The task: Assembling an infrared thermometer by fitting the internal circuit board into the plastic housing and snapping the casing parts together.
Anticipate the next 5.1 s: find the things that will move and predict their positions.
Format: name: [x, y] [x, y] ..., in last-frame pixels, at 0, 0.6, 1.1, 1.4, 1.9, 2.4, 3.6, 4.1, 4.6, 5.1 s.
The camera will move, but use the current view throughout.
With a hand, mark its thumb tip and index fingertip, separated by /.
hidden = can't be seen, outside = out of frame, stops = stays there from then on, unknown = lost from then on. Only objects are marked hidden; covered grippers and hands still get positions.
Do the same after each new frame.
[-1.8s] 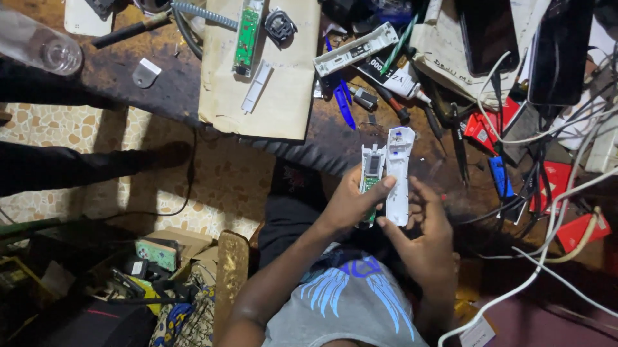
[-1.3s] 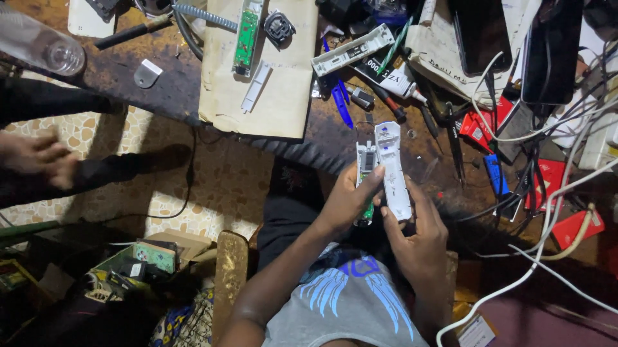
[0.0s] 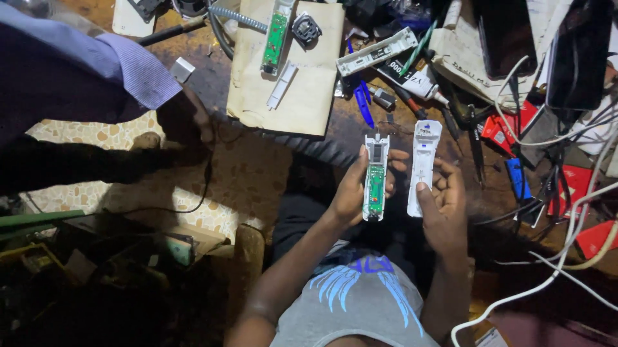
white housing half with green circuit board and motor: [376, 178] [372, 176] [389, 178] [395, 179] [383, 174] [375, 163] [400, 192] [397, 200] [376, 179] [384, 155]
white casing cover with blue trim: [422, 169] [420, 162] [415, 171] [420, 175] [434, 174] [424, 157] [424, 153] [424, 153] [424, 153] [419, 142]
left hand: [366, 150]/[403, 155] [364, 146]/[397, 153] [412, 164]/[409, 164] [423, 167]/[415, 169] [363, 139]/[411, 148] [350, 130]/[400, 135] [415, 173]/[420, 191] [396, 170]/[410, 199] [382, 159]/[385, 151] [390, 138]/[394, 122]
right hand: [423, 184]/[432, 159] [420, 182]/[435, 155] [425, 186]/[426, 163] [421, 185]/[415, 173] [436, 183]/[441, 167] [425, 159]/[431, 143] [424, 152]/[418, 149] [420, 163]/[420, 145] [446, 167]/[458, 151] [420, 120]/[425, 95]

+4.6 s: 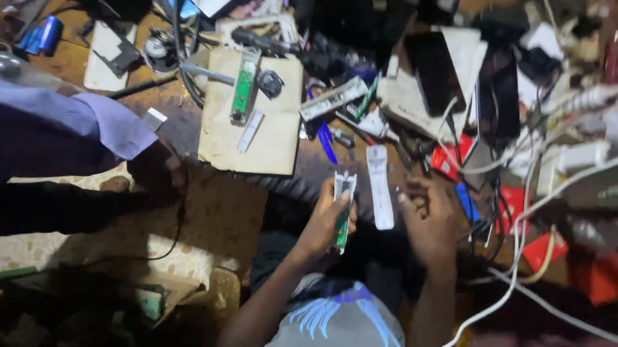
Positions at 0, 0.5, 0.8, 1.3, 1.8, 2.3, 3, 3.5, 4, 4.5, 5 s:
white housing half with green circuit board and motor: [343, 211] [348, 189] [345, 187] [348, 193] [352, 202] [346, 197] [346, 199] [340, 189] stops
white casing cover with blue trim: [380, 187] [375, 177] [371, 176] [372, 190] [365, 208] [361, 205] [362, 205] [356, 200] stops
left hand: [346, 193]/[349, 184] [350, 174]/[354, 158] [349, 172]/[355, 158] [368, 196]/[359, 167] [363, 209]/[367, 172] [355, 209]/[363, 166] [353, 212]/[361, 173] [348, 200]/[363, 162] [351, 194]/[354, 152] [352, 197]/[360, 154] [355, 197]/[363, 152]
right hand: [403, 196]/[412, 181] [374, 157]/[376, 135] [372, 157]/[372, 141] [384, 162]/[391, 151] [390, 180]/[394, 175] [385, 189]/[386, 178] [390, 177]/[385, 170] [390, 182]/[385, 181] [381, 177]/[377, 175] [378, 185]/[380, 178] [379, 182]/[378, 174]

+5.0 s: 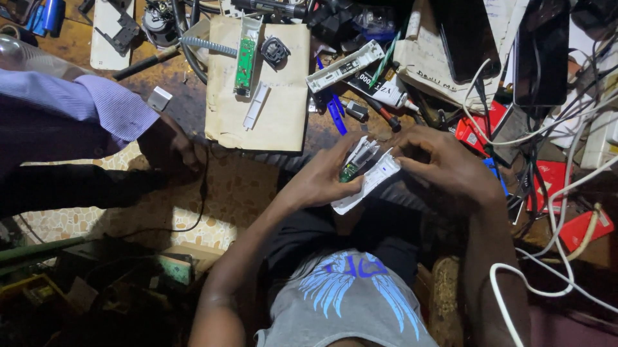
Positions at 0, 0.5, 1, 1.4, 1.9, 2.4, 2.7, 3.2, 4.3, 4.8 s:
white housing half with green circuit board and motor: [352, 168] [353, 168] [357, 168] [368, 169] [362, 167] [289, 143] [302, 145] [355, 165] [356, 166] [356, 147]
white casing cover with blue trim: [367, 183] [366, 184] [373, 177] [377, 180] [374, 181] [376, 181] [377, 182] [376, 182] [375, 183] [382, 160]
left hand: [367, 179]/[376, 130] [364, 183]/[372, 133] [369, 182]/[372, 134] [369, 186]/[380, 139] [370, 185]/[378, 133] [279, 118]/[314, 95] [291, 120]/[323, 99] [380, 182]/[368, 127] [368, 181]/[364, 132] [379, 159]/[358, 110]
right hand: [394, 163]/[394, 154] [391, 162]/[397, 155] [413, 146]/[416, 144] [407, 148]/[406, 140] [403, 165]/[397, 151] [407, 165]/[406, 161] [407, 164]/[406, 154] [399, 163]/[402, 149] [403, 164]/[396, 156] [416, 148]/[415, 134]

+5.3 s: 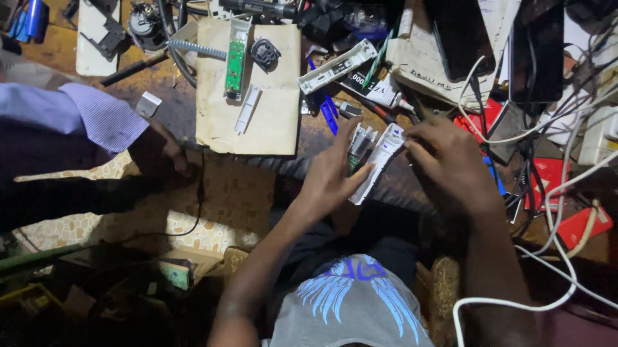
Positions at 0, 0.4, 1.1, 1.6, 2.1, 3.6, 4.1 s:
white housing half with green circuit board and motor: [356, 155] [356, 157] [348, 152] [348, 154] [368, 154] [330, 127] [313, 146]
white casing cover with blue trim: [377, 164] [373, 162] [371, 166] [370, 169] [370, 179] [368, 160] [372, 158]
left hand: [371, 169]/[361, 119] [367, 165]/[357, 117] [369, 162]/[351, 111] [363, 168]/[352, 123] [374, 172]/[374, 117] [337, 137]/[322, 98] [358, 189]/[345, 158]
right hand: [406, 144]/[405, 133] [393, 144]/[403, 138] [386, 143]/[395, 137] [392, 144]/[389, 134] [391, 149]/[395, 141] [402, 134]/[404, 125] [372, 164]/[376, 154]

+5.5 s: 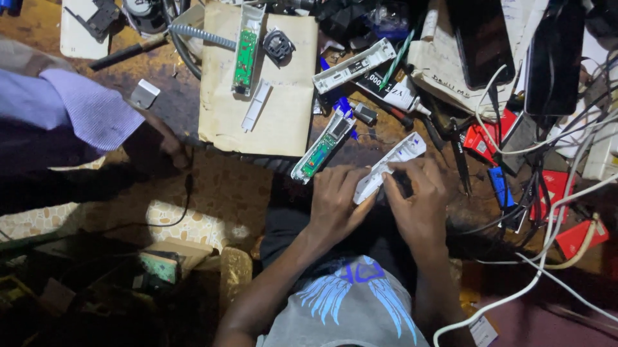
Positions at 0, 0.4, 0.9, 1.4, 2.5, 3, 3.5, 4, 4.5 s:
white casing cover with blue trim: [389, 168] [388, 168] [409, 180] [408, 180] [406, 182] [415, 177] [417, 170] [456, 188] [455, 193]
left hand: [377, 192]/[370, 172] [378, 192]/[368, 176] [396, 210]/[391, 181] [398, 211]/[392, 180] [399, 213]/[389, 184] [404, 192]/[395, 158] [388, 118]/[424, 109] [397, 125]/[415, 121] [421, 152]/[428, 130]
right hand: [383, 177]/[390, 164] [382, 176]/[388, 167] [413, 189]/[405, 176] [405, 188]/[409, 177] [406, 188]/[404, 177] [426, 175]/[418, 163] [412, 172]/[426, 142] [471, 188]/[462, 166] [470, 193]/[461, 171]

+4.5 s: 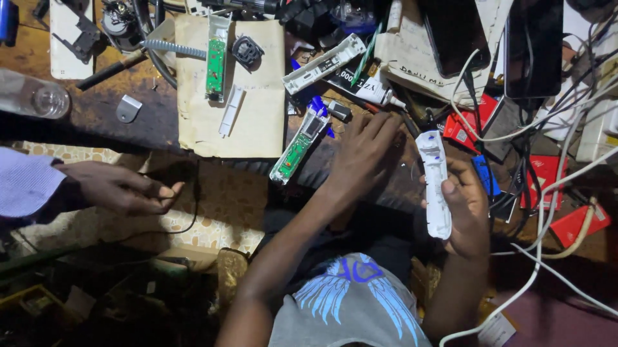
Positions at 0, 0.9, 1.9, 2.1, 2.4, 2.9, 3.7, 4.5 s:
white housing half with green circuit board and motor: [299, 147] [299, 145] [347, 168] [350, 168] [354, 170] [364, 173] [366, 178] [371, 180]
white casing cover with blue trim: [436, 184] [369, 195] [383, 188] [389, 187] [400, 184] [382, 176] [395, 175] [387, 177]
left hand: [397, 144]/[401, 122] [302, 161]/[284, 140] [358, 188]/[338, 169] [351, 173]/[350, 161] [328, 170]/[355, 154] [336, 178]/[364, 153] [332, 182]/[369, 155] [355, 179]/[370, 159]
right hand: [448, 183]/[442, 161] [378, 193]/[363, 172] [394, 189]/[384, 170] [402, 188]/[391, 165] [416, 186]/[400, 168] [376, 186]/[393, 157] [413, 185]/[403, 169] [400, 184]/[399, 163]

